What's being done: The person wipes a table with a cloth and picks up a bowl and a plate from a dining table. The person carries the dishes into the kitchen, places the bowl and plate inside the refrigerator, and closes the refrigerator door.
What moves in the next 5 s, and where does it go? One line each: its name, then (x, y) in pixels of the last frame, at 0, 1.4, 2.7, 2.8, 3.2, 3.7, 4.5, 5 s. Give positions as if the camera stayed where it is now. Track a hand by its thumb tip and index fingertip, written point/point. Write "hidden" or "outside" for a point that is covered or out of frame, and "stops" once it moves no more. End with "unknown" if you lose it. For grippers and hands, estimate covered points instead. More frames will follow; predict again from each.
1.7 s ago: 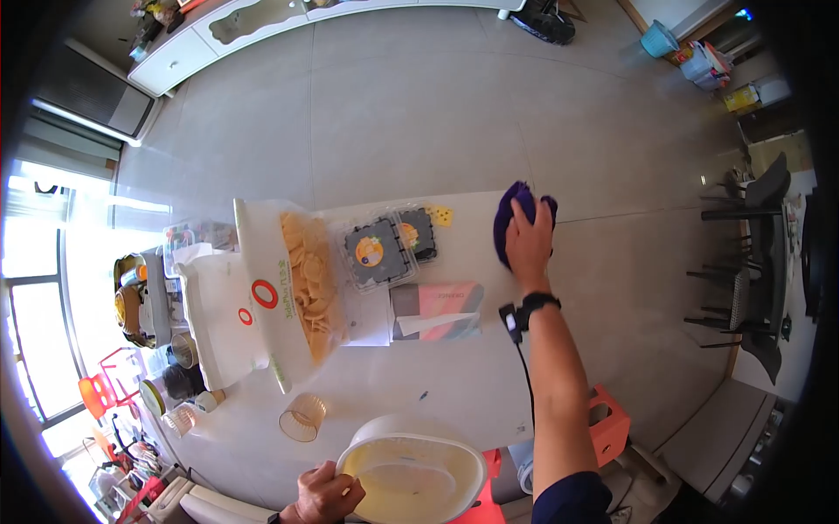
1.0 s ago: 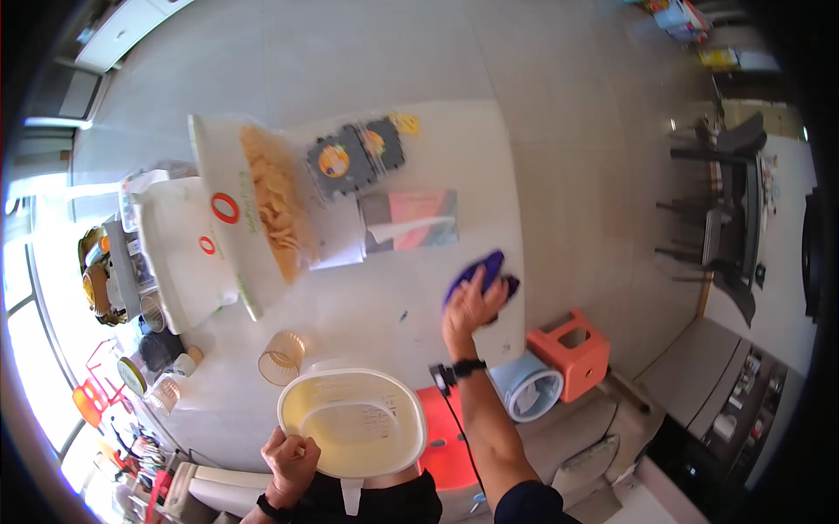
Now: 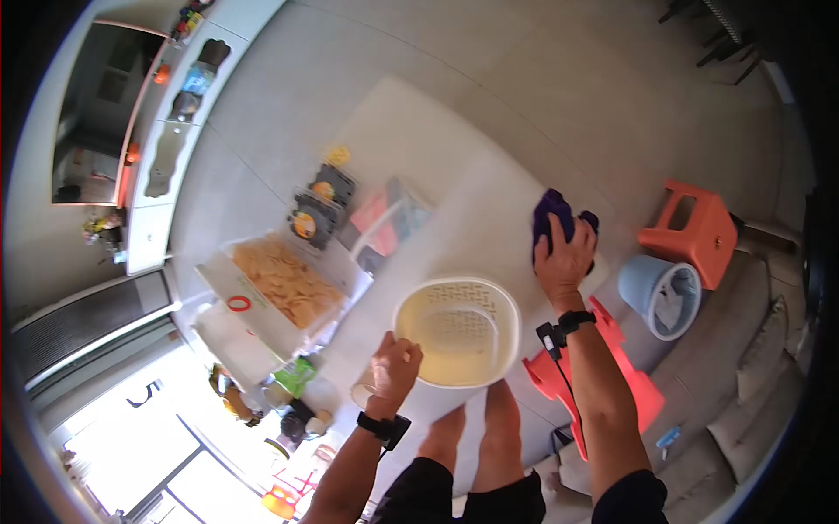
purple cloth: (561, 225) (574, 229) (564, 274) (560, 272) (425, 136) (437, 152) (499, 345) (537, 306)
cream plastic colander basin: (456, 333) (453, 330) (453, 330) (453, 330) (453, 330) (453, 330) (452, 274) (457, 269)
small yellow patterned piece: (337, 155) (488, 114) hidden hidden hidden hidden hidden hidden
left hand: (414, 345)/(411, 350) (493, 97)/(487, 93) (473, 411)/(468, 416) (452, 405)/(445, 407) (449, 388)/(449, 389) (446, 384)/(447, 388) (417, 315)/(419, 306) (387, 426)/(392, 419)
right hand: (546, 235)/(554, 211) (547, 241)/(561, 218) (547, 289)/(555, 268) (541, 286)/(545, 261) (424, 150)/(406, 131) (434, 166)/(421, 148) (481, 349)/(483, 329) (523, 315)/(518, 299)

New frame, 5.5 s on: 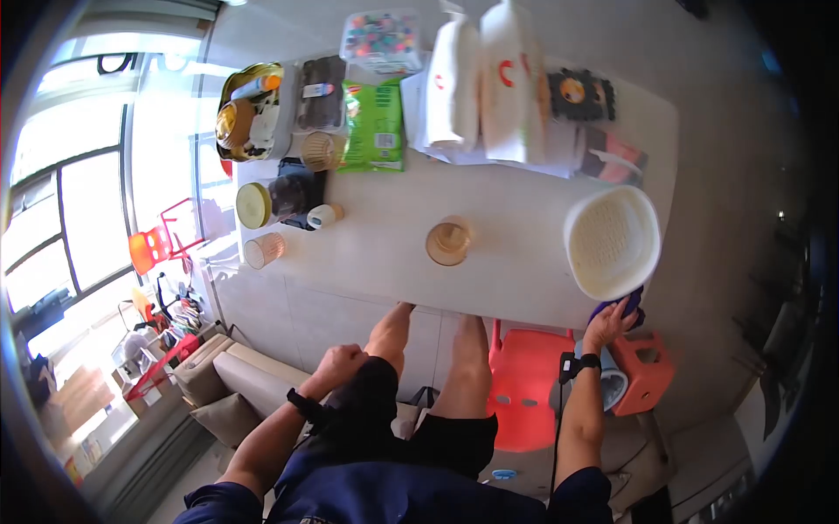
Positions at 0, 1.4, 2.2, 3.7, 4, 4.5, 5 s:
purple cloth: (621, 307) (356, 252) (515, 238) (504, 463) (532, 467) (558, 476) (591, 467)
left hand: (359, 347)/(354, 351) (319, 357)/(319, 361) (344, 350)/(337, 355) (331, 317)/(318, 327) (324, 269)/(315, 279) (474, 247)/(454, 260) (698, 312)/(691, 312)
right hand: (616, 301)/(630, 291) (341, 259)/(344, 244) (501, 248)/(503, 227) (511, 463)/(521, 456) (540, 468)/(551, 462) (567, 481)/(570, 472) (599, 466)/(594, 461)

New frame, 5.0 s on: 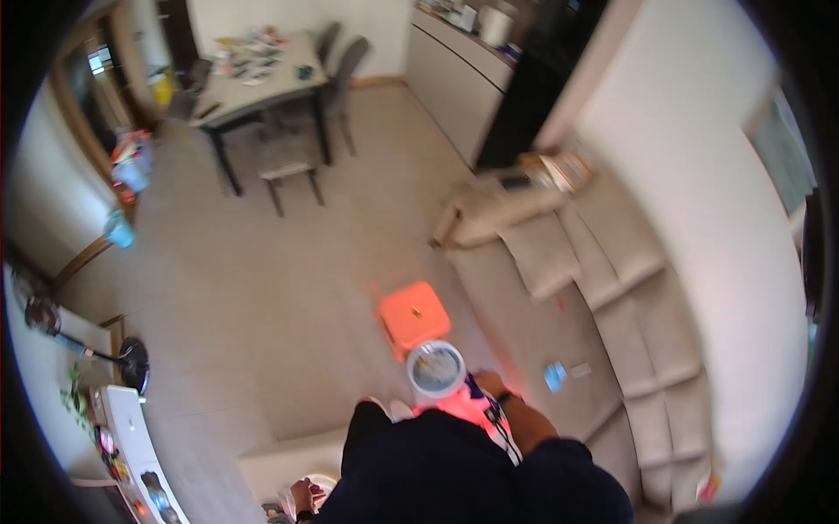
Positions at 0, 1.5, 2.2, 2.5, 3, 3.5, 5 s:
purple cloth: (473, 388) (253, 125) (243, 96) (234, 93) (219, 91) stops
blue-and-white bowl of greens: hidden (225, 55) (225, 55) (225, 55) (225, 55) (225, 55) (189, 45)
left hand: (307, 476)/(311, 480) (177, 290)/(180, 292) (137, 234)/(138, 234) (133, 229)/(134, 234) (114, 195)/(114, 197) (124, 171)/(123, 174) (180, 28)/(193, 29)
right hand: (466, 388)/(470, 382) (260, 114)/(256, 116) (238, 98)/(250, 91) (227, 96)/(238, 91) (213, 96)/(221, 88) (212, 88)/(219, 85) (185, 29)/(193, 28)

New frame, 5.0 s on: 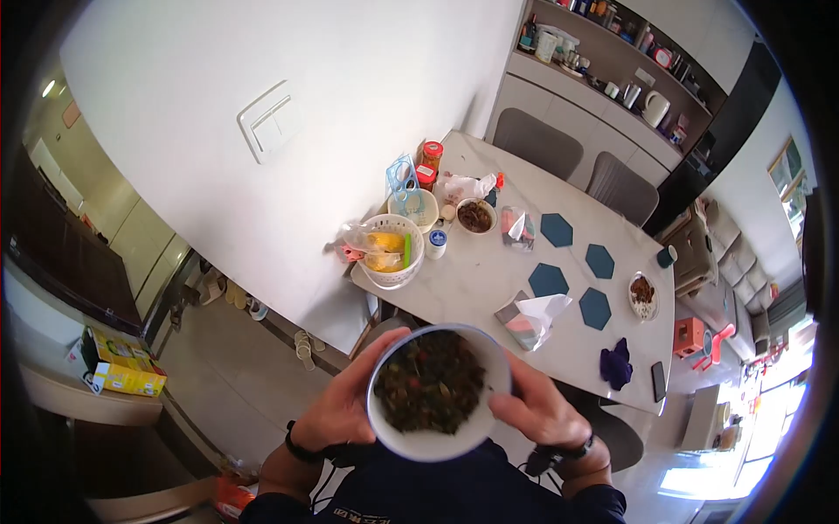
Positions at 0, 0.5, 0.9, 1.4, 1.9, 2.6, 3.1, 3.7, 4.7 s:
blue-and-white bowl of greens: (438, 392) (422, 516) outside (434, 378) (443, 331) (455, 336) (459, 332) (424, 352) (373, 370)
white plate of leftovers: (642, 295) (642, 295) (642, 295) (642, 295) (642, 295) (642, 295) (644, 277) (583, 290) (552, 317)
left hand: (377, 436)/(400, 327) outside/(265, 501) outside/(293, 510) (400, 410)/(412, 320) (431, 316)/(446, 301) (431, 338)/(432, 324) (441, 333)/(440, 317) (408, 347)/(414, 329) (343, 373)/(350, 350)
right hand: (487, 400)/(475, 335) outside/(471, 496) outside/(448, 523) (500, 397)/(469, 331) (566, 317)/(553, 304) (636, 315)/(632, 314) (646, 299)/(645, 297) (640, 291)/(625, 283) (612, 294)/(595, 282)

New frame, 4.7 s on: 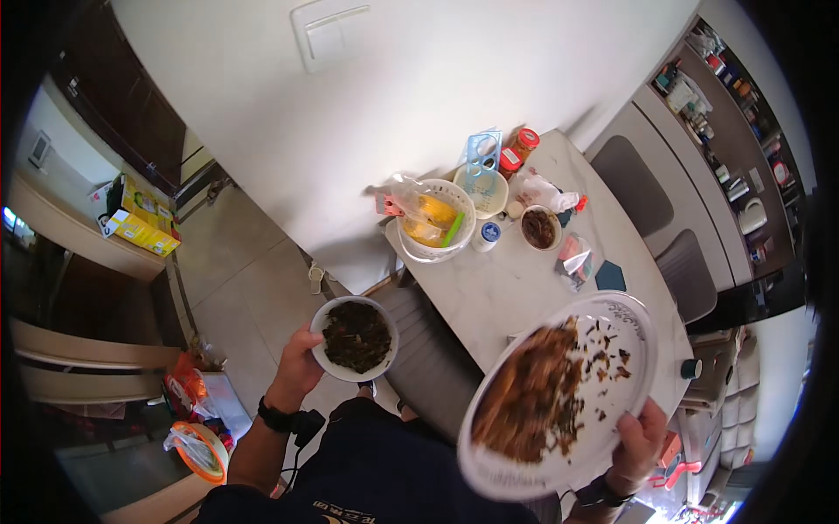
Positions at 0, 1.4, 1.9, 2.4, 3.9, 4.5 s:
blue-and-white bowl of greens: (354, 338) (327, 393) (221, 407) (146, 360) (68, 285) (67, 280)
white plate of leftovers: (557, 396) (450, 342) (290, 339) (170, 306) (66, 273) (63, 265)
left hand: (315, 332)/(338, 309) (287, 376)/(315, 362) (187, 395)/(206, 381) (127, 351)/(144, 344) (63, 294)/(68, 285) (62, 287)/(68, 279)
right hand: (629, 413)/(621, 384) (485, 370)/(476, 361) (330, 355)/(326, 350) (185, 299)/(187, 301) (73, 256)/(76, 263) (60, 174)/(60, 168)

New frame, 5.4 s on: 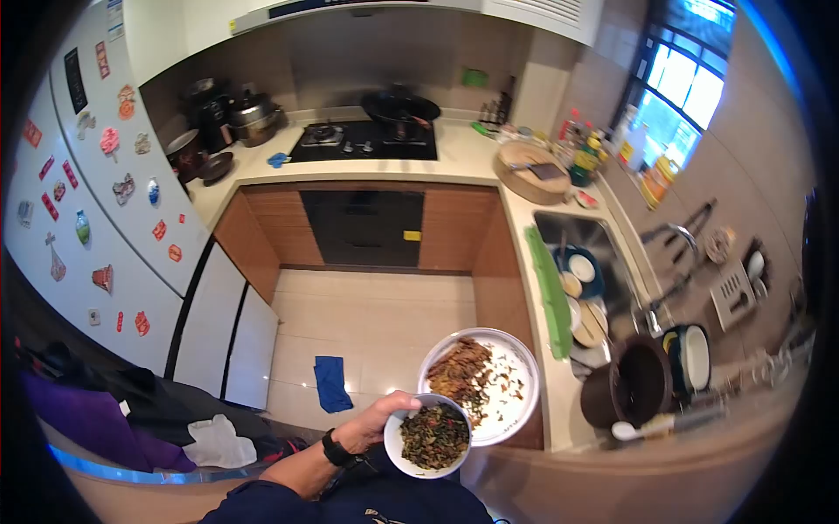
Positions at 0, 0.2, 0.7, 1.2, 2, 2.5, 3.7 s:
blue-and-white bowl of greens: (427, 435) (391, 352) (272, 258) (258, 173) (228, 142) (241, 144) (242, 144)
white plate of leftovers: (480, 384) (452, 325) (326, 260) (288, 193) (318, 149) (321, 143) (293, 144)
left hand: (416, 400)/(434, 406) (392, 342)/(412, 352) (287, 284)/(306, 288) (265, 214)/(280, 217) (231, 166)/(238, 168) (240, 164)/(244, 171) (169, 307)/(180, 300)
right hand: (539, 493)/(534, 492) (501, 458)/(500, 463) (375, 249)/(357, 265) (330, 173)/(322, 194) (331, 137)/(328, 145) (332, 132)/(335, 140) (310, 128)/(308, 137)

